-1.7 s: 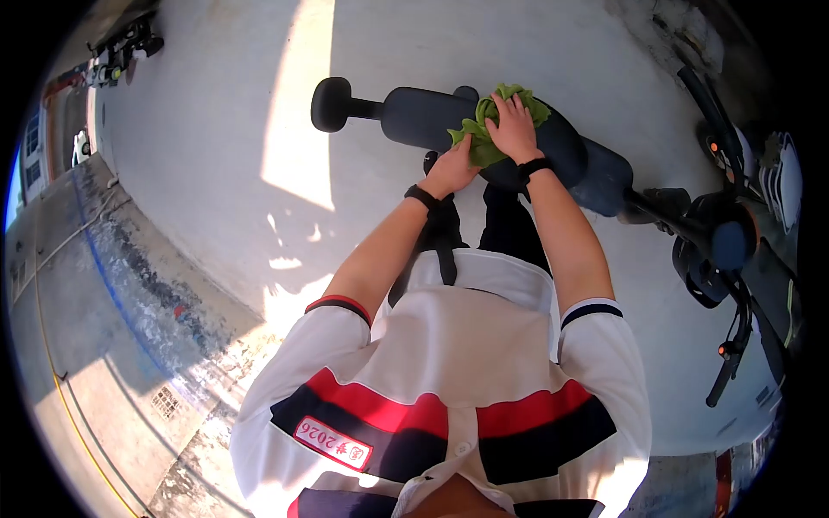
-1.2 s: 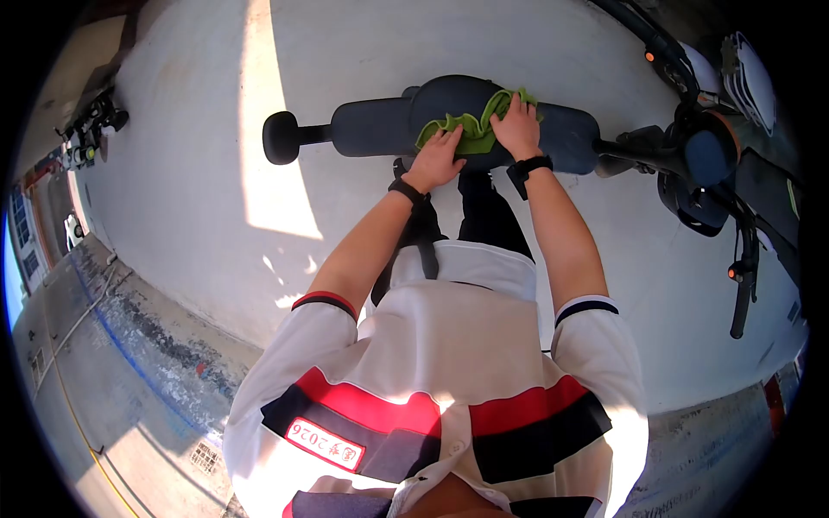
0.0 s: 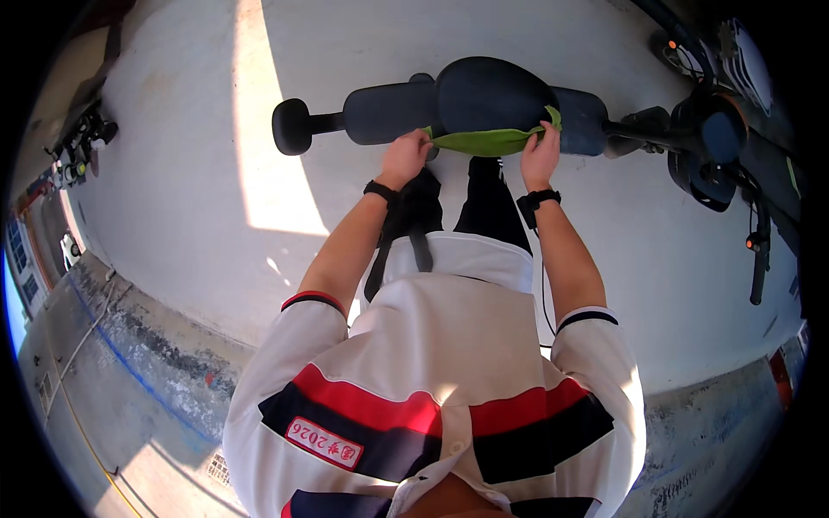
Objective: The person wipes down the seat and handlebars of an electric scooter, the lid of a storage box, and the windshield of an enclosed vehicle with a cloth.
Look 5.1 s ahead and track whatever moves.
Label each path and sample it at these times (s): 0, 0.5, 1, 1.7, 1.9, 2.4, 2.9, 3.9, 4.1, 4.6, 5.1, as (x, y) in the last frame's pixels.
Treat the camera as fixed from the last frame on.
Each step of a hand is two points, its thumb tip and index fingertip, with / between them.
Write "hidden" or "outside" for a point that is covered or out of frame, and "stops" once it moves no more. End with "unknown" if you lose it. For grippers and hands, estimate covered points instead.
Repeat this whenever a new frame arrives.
green cleaning cloth: (490, 142) (440, 126) (374, 153) (257, 236) (235, 221) (237, 144) (295, 80) (292, 151) (292, 148) (188, 63) (127, 119)
left hand: (428, 144)/(424, 139) (375, 140)/(369, 138) (310, 188)/(304, 187) (227, 262)/(225, 264) (208, 251)/(201, 246) (182, 149)/(180, 145) (241, 46)/(242, 43) (292, 108)/(303, 108) (291, 102)/(299, 103) (105, 49)/(118, 42) unknown
right hand: (533, 133)/(540, 122) (465, 113)/(463, 91) (411, 113)/(411, 108) (282, 187)/(286, 181) (271, 175)/(275, 169) (290, 117)/(297, 114) (345, 118)/(350, 118) (300, 205)/(306, 205) (283, 189)/(289, 191) (241, 112)/(247, 113) (225, 120)/(225, 126)

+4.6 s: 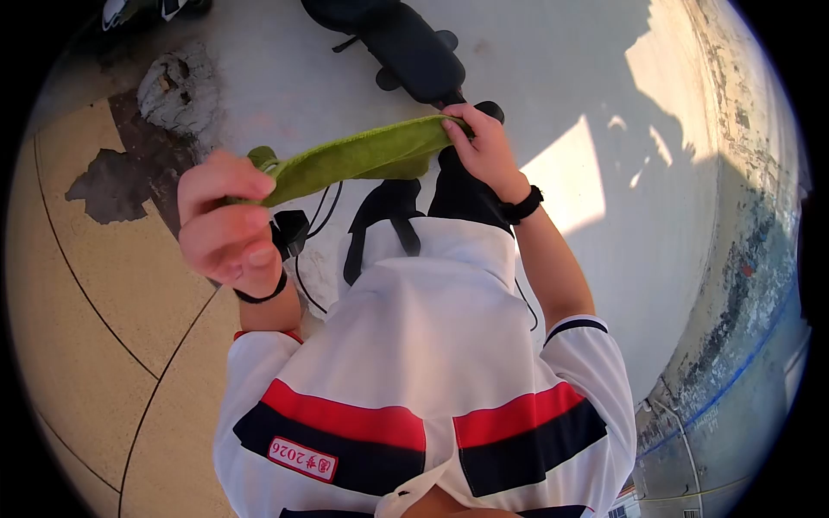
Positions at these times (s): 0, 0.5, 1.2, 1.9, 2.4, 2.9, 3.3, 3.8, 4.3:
green cleaning cloth: (363, 153) (393, 95) outside outside outside (374, 11) (446, 81) (478, 118) (482, 118)
right hand: (445, 122)/(443, 114) (440, 92)/(442, 77) (439, 28)/(441, 24) outside outside (393, 32)/(404, 24) (481, 99)/(485, 99) (488, 121)/(510, 118) (478, 117)/(510, 113)

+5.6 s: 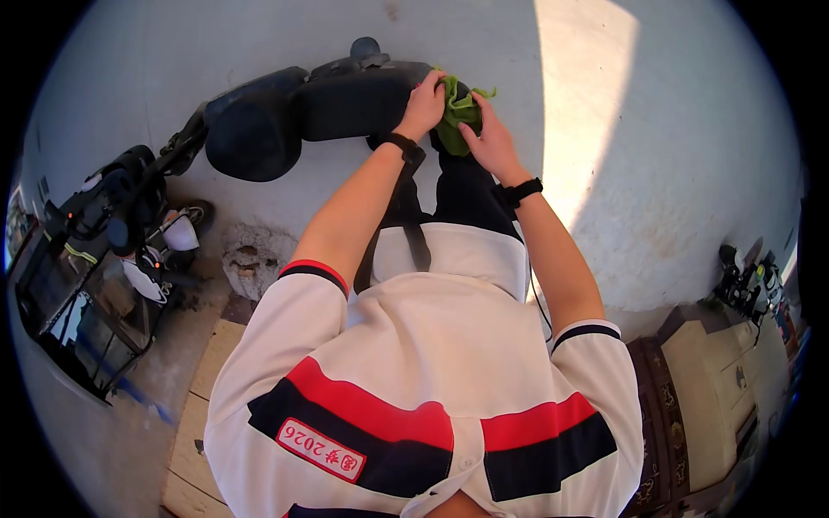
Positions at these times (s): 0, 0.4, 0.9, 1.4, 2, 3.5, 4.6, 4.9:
green cleaning cloth: (457, 111) (458, 105) (399, 146) (321, 178) (348, 136) (309, 113) (332, 117) (330, 100)
left hand: (443, 83)/(444, 75) (452, 101)/(456, 90) (353, 160)/(351, 148) (272, 203)/(269, 200) (290, 167)/(289, 165) (282, 160)/(283, 147) (294, 154)/(295, 141) (292, 149)/(294, 139)
right hand: (462, 126)/(474, 96) (462, 122)/(471, 97) (449, 125)/(450, 112) (384, 153)/(383, 145) (405, 114)/(410, 106) (317, 116)/(296, 101) (350, 104)/(343, 78) (322, 104)/(308, 84)

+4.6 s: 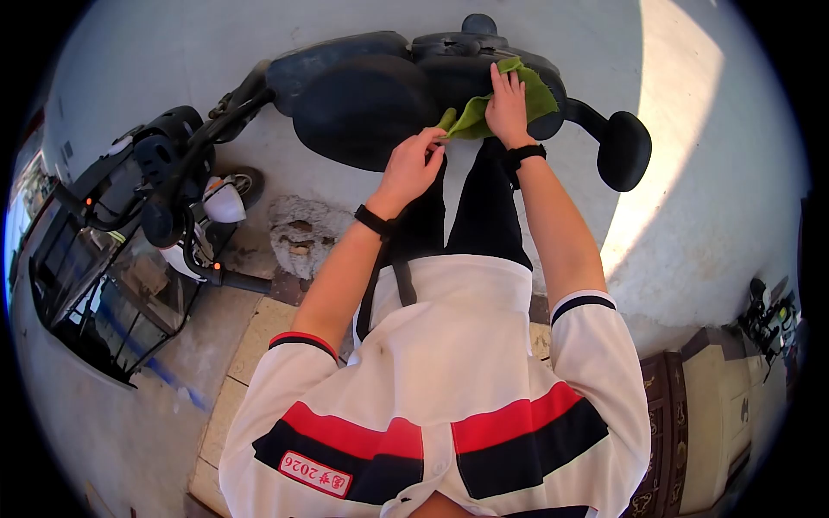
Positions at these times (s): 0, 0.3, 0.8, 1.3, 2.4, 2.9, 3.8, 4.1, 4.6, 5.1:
green cleaning cloth: (484, 111) (484, 89) (467, 94) (483, 135) (449, 135) (463, 131) (526, 122) (518, 112) (504, 102) (520, 108)
left hand: (439, 149)/(442, 133) (435, 143)/(438, 129) (436, 140)/(439, 130) (457, 169)/(460, 161) (417, 178)/(420, 171) (442, 176)/(448, 169) (456, 172)/(459, 164) (470, 169)/(471, 163) (472, 151)/(473, 145) (474, 156)/(476, 149)
right hand: (493, 96)/(493, 64) (458, 88)/(444, 60) (453, 120)/(433, 99) (492, 135)/(477, 114) (463, 146)/(452, 120) (486, 132)/(479, 109) (555, 106)/(583, 91) (524, 94)/(555, 74) (486, 88)/(483, 63) (535, 100)/(536, 69)

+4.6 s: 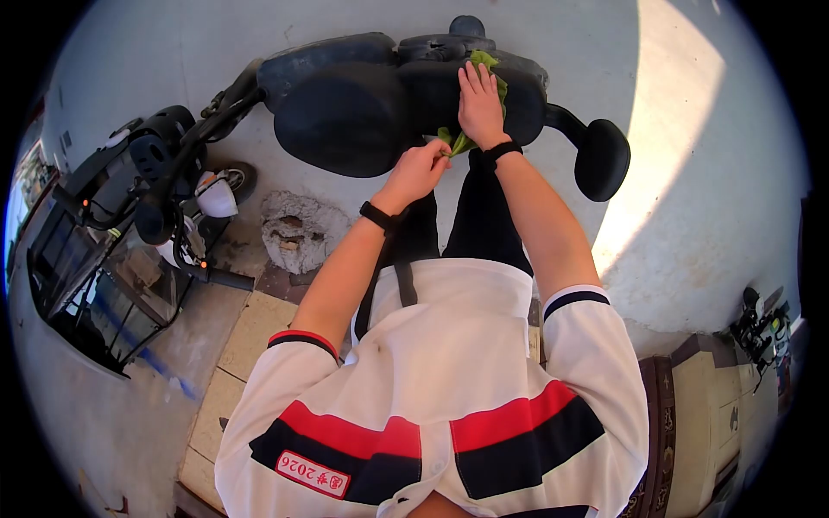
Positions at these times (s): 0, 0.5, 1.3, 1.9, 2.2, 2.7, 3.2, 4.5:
green cleaning cloth: (479, 109) (495, 115) (477, 126) (421, 130) (422, 122) (404, 144) (423, 122) (466, 157)
left hand: (443, 159)/(445, 152) (445, 163)/(447, 156) (425, 176)/(428, 168) (362, 159)/(364, 153) (364, 134)/(367, 127) (354, 153)/(353, 156) (362, 95)/(361, 95) (409, 192)/(410, 189)
right hand: (463, 94)/(460, 69) (513, 106)/(514, 74) (503, 99)/(512, 83) (445, 106)/(450, 83) (469, 100)/(476, 82) (457, 136)/(456, 131) (489, 132)/(494, 127) (517, 135)/(516, 124)

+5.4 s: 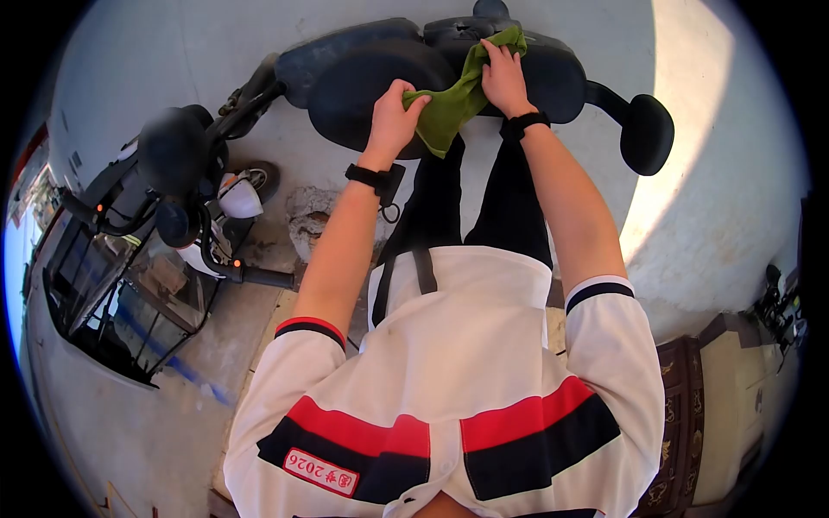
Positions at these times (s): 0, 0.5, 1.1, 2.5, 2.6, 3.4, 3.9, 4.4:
green cleaning cloth: (457, 101) (448, 105) (461, 95) (483, 108) (489, 109) (473, 94) (465, 96) (458, 109)
left hand: (427, 95)/(411, 93) (429, 95)/(413, 91) (428, 94)/(412, 91) (446, 134)/(432, 128) stops
right hand: (487, 66)/(484, 41) (453, 65)/(434, 51) (501, 61)/(504, 51) (522, 116)/(523, 107) (538, 113)/(542, 105) (484, 79)/(476, 57) (479, 71)/(475, 42) (454, 85)/(443, 61)

